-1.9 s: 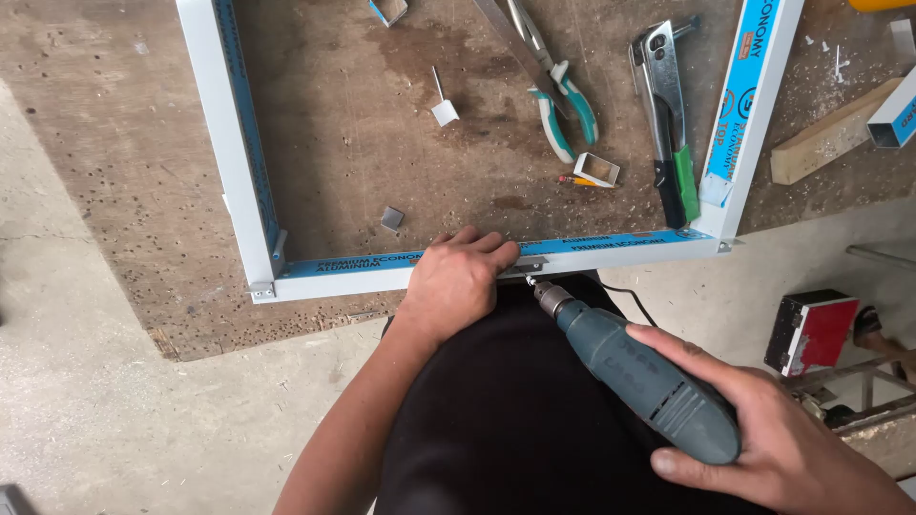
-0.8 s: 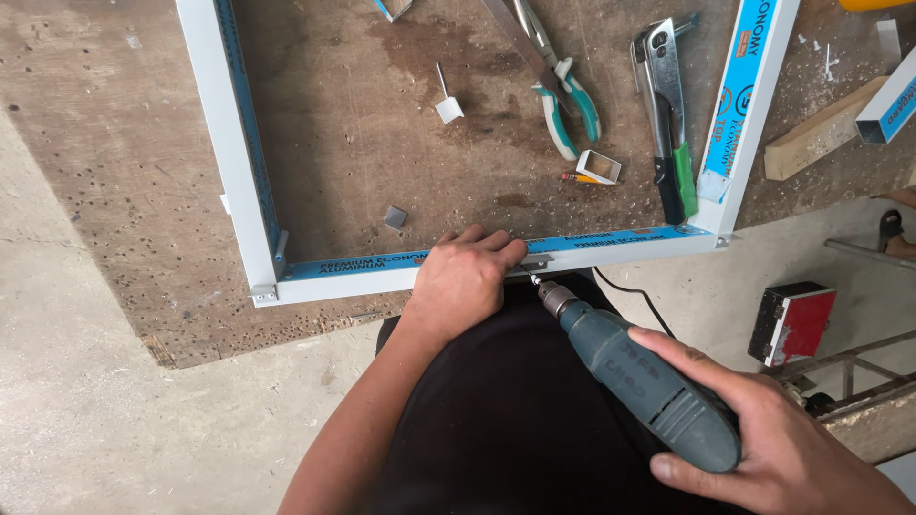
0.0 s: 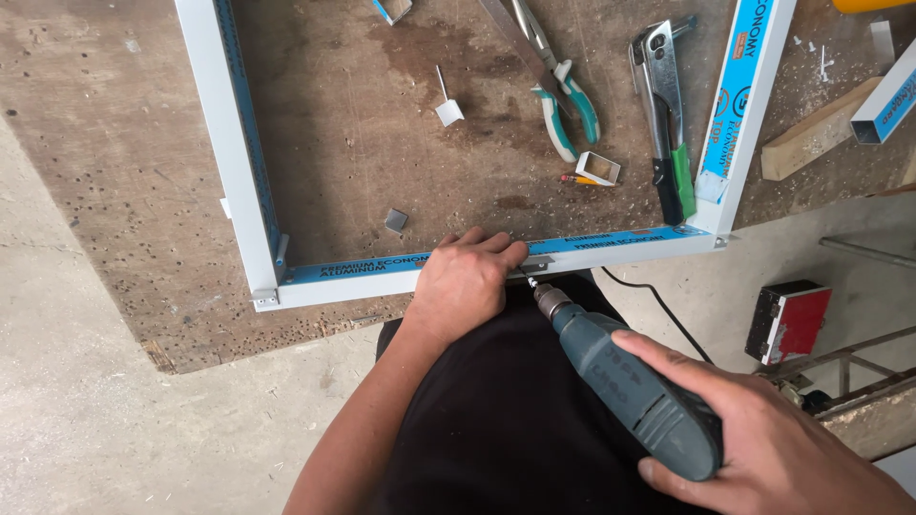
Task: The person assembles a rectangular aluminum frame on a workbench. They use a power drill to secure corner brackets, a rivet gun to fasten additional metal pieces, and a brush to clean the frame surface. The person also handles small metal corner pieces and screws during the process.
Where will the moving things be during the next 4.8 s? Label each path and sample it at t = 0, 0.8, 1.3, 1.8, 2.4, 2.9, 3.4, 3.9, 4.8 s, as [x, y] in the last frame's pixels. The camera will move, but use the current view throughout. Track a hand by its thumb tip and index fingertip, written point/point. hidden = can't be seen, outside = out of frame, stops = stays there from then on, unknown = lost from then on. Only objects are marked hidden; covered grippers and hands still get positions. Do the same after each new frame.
dark teal power drill: [633, 389] [627, 387] [627, 385] [619, 373] [627, 369] [702, 407] outside outside outside
rectangular aluminum frame: [484, 123] [482, 125] [481, 121] [481, 116] [490, 91] outside outside outside outside
right hand: [654, 466]/[610, 332] [658, 464]/[602, 328] [658, 463]/[600, 325] [634, 453]/[593, 316] [654, 450]/[602, 310] [741, 505]/[652, 347] outside outside outside

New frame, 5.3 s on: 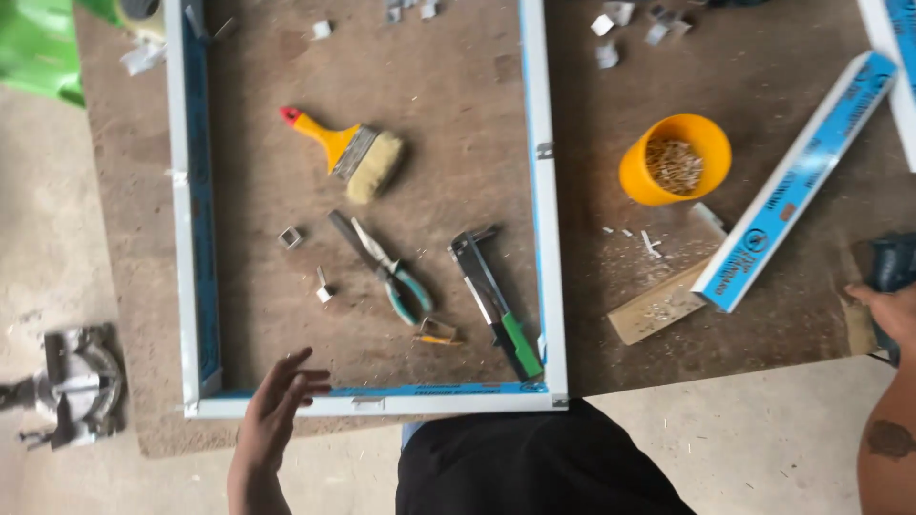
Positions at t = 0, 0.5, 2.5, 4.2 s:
green-handled rivet gun: [495, 306] [495, 306] [194, 510] outside
left hand: [305, 378]/[312, 351] [286, 389]/[295, 352] outside/[210, 499] outside
right hand: [849, 277]/outside [528, 292]/[541, 246] [424, 9]/[432, 11] [603, 237]/[615, 233]

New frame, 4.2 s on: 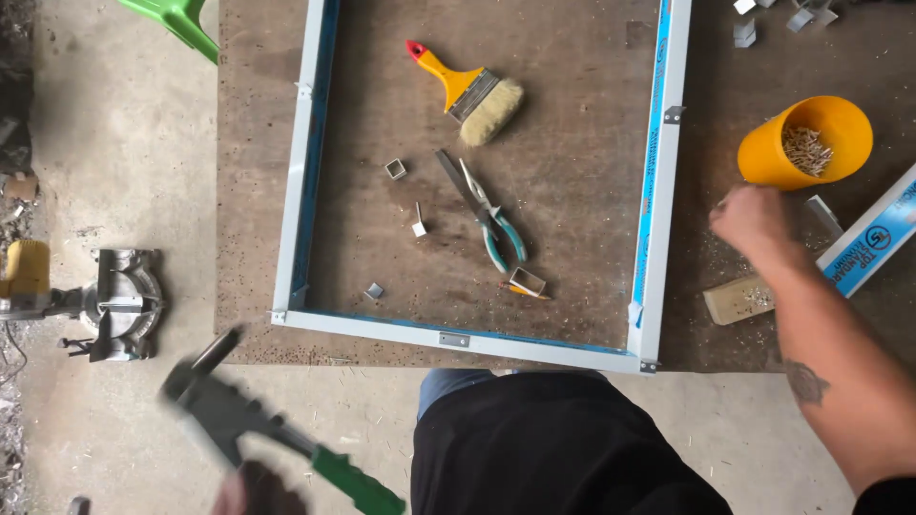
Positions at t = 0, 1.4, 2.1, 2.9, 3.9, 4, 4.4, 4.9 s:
green-handled rivet gun: [272, 432] [367, 348] [604, 329] [541, 456] [508, 439] [508, 439] [509, 430] [518, 424]
rectangular aluminum frame: [484, 157] [484, 157] [484, 157] [463, 225] [453, 247] [453, 248] [457, 250] [456, 256]
small blind rivet: [719, 207] [292, 249] [414, 322] [478, 362] hidden hidden hidden hidden
left hand: [275, 435]/[277, 477] [277, 336]/[302, 364] [467, 374]/[467, 318] [425, 343]/[411, 335] [410, 343]/[421, 333] stops
right hand: [721, 211]/[732, 210] [309, 263]/[300, 238] [545, 335]/[583, 293] [488, 480]/[490, 436] [465, 435]/[469, 405] [464, 433]/[467, 406] [462, 439]/[459, 421] [456, 413]/[475, 419]

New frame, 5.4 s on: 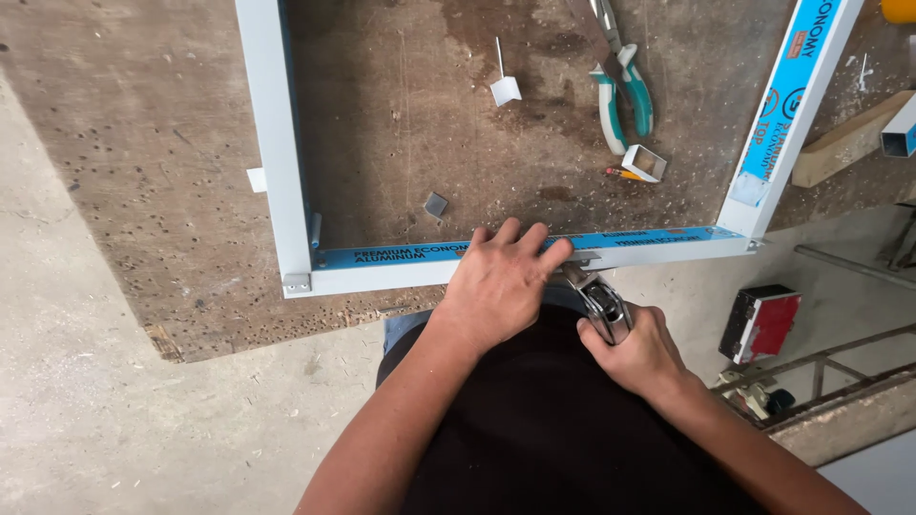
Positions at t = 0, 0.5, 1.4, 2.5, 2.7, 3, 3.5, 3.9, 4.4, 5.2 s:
green-handled rivet gun: [604, 306] [624, 318] [609, 314] [635, 336] [629, 329] [619, 320] [615, 304] [691, 328] [408, 327] [357, 271]
rectangular aluminum frame: [537, 126] [535, 123] [536, 129] [537, 115] [538, 117] [537, 115] [538, 109] [539, 84] [542, 114] [542, 114]
short rectangular aluminum tube piece: [644, 163] [644, 163] [644, 163] [644, 163] [644, 163] [644, 163] [644, 163] [644, 163] [649, 170] [584, 267]
left hand: [531, 276]/[559, 255] [530, 275]/[564, 258] [530, 272]/[556, 255] [532, 279]/[551, 252] [532, 279]/[551, 250] [531, 278]/[550, 251] [530, 273]/[547, 252] [564, 310]/[568, 250] [425, 340]/[416, 295] [369, 288]/[354, 236]
right hand: [581, 322]/[609, 341] [638, 368]/[632, 347] [607, 357]/[618, 345] [666, 376]/[633, 335] [626, 356]/[625, 344] [637, 364]/[621, 332] [591, 321]/[618, 328] [651, 349]/[652, 358] [649, 196]/[669, 150] [587, 281]/[593, 256]

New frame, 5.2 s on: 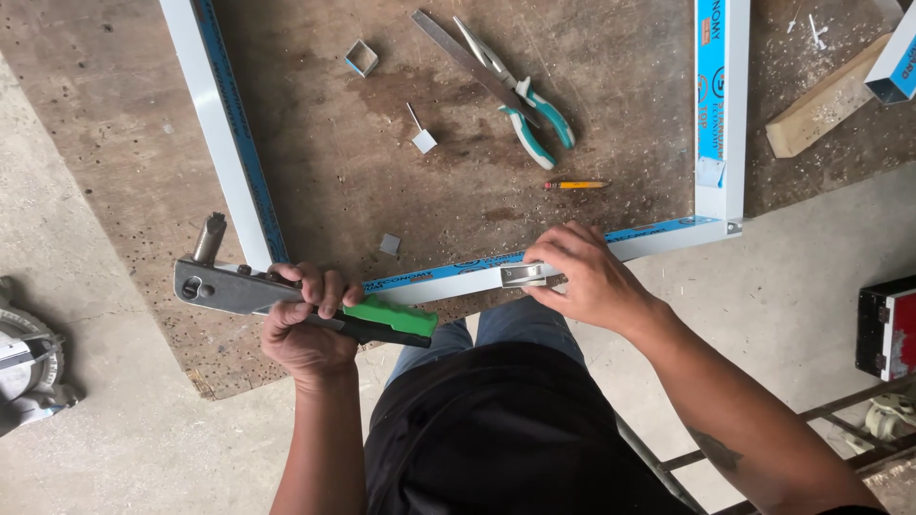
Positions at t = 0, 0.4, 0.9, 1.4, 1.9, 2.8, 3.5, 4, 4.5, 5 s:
green-handled rivet gun: [293, 300] [294, 297] [292, 297] [295, 294] [291, 292] [299, 298] [308, 308] [312, 300] [315, 308] [535, 156]
short rectangular aluminum tube piece: [524, 273] [526, 273] [523, 273] [523, 274] [520, 272] [522, 277] [526, 280] [527, 276] [546, 287] [792, 76]
left hand: [305, 313]/[288, 274] [305, 310]/[291, 272] [306, 308]/[291, 271] [307, 306]/[293, 269] [306, 305]/[293, 266] [314, 304]/[304, 268] [321, 314]/[313, 276] [314, 308]/[310, 270] [312, 312]/[310, 272] [528, 200]/[527, 172]
right hand: [529, 286]/[525, 262] [529, 284]/[530, 261] [524, 287]/[521, 258] [523, 280]/[521, 261] [523, 276]/[520, 259] [526, 285]/[520, 265] [531, 289]/[527, 271] [530, 285]/[527, 267] [542, 298]/[539, 276] [783, 88]/[810, 67]

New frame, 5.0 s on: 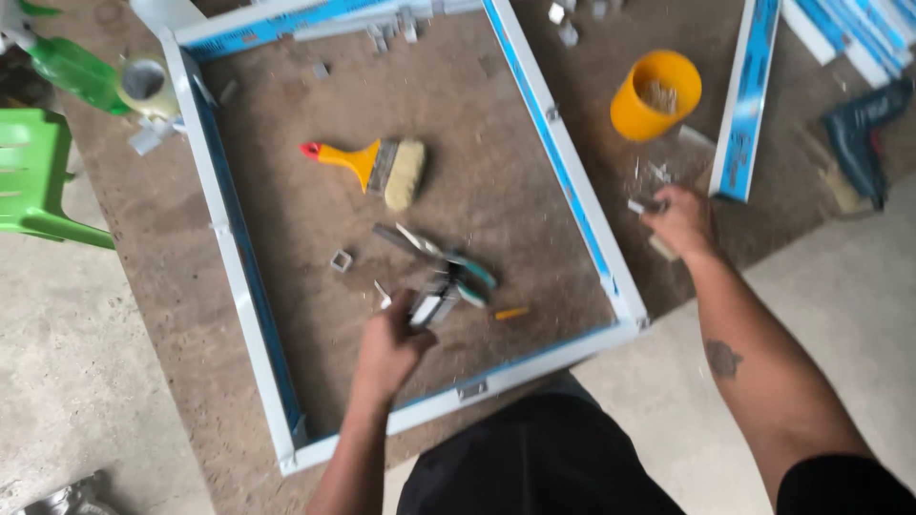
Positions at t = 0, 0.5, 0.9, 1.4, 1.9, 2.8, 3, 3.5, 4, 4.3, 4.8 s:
green-handled rivet gun: [429, 306] [584, 140] outside outside [562, 12] stops
rectangular aluminum frame: [398, 207] [398, 207] [399, 224] [407, 221] [400, 226] [386, 49] [366, 32] [232, 36] [302, 91] [312, 89] [370, 135]
left hand: [429, 335]/[427, 317] [589, 180]/[554, 131] [385, 390]/[338, 414] [395, 399]/[387, 438] [385, 399]/[364, 428] outside outside/[175, 502] outside/[144, 448] outside outside outside/[42, 193]
right hand: [643, 214]/[657, 197] [582, 137]/[555, 136] outside outside [490, 47]/[501, 41] [648, 82]/[652, 86] [612, 186]/[623, 199] [563, 303]/[550, 296] outside [811, 106]/[752, 132] [689, 236]/[694, 230]

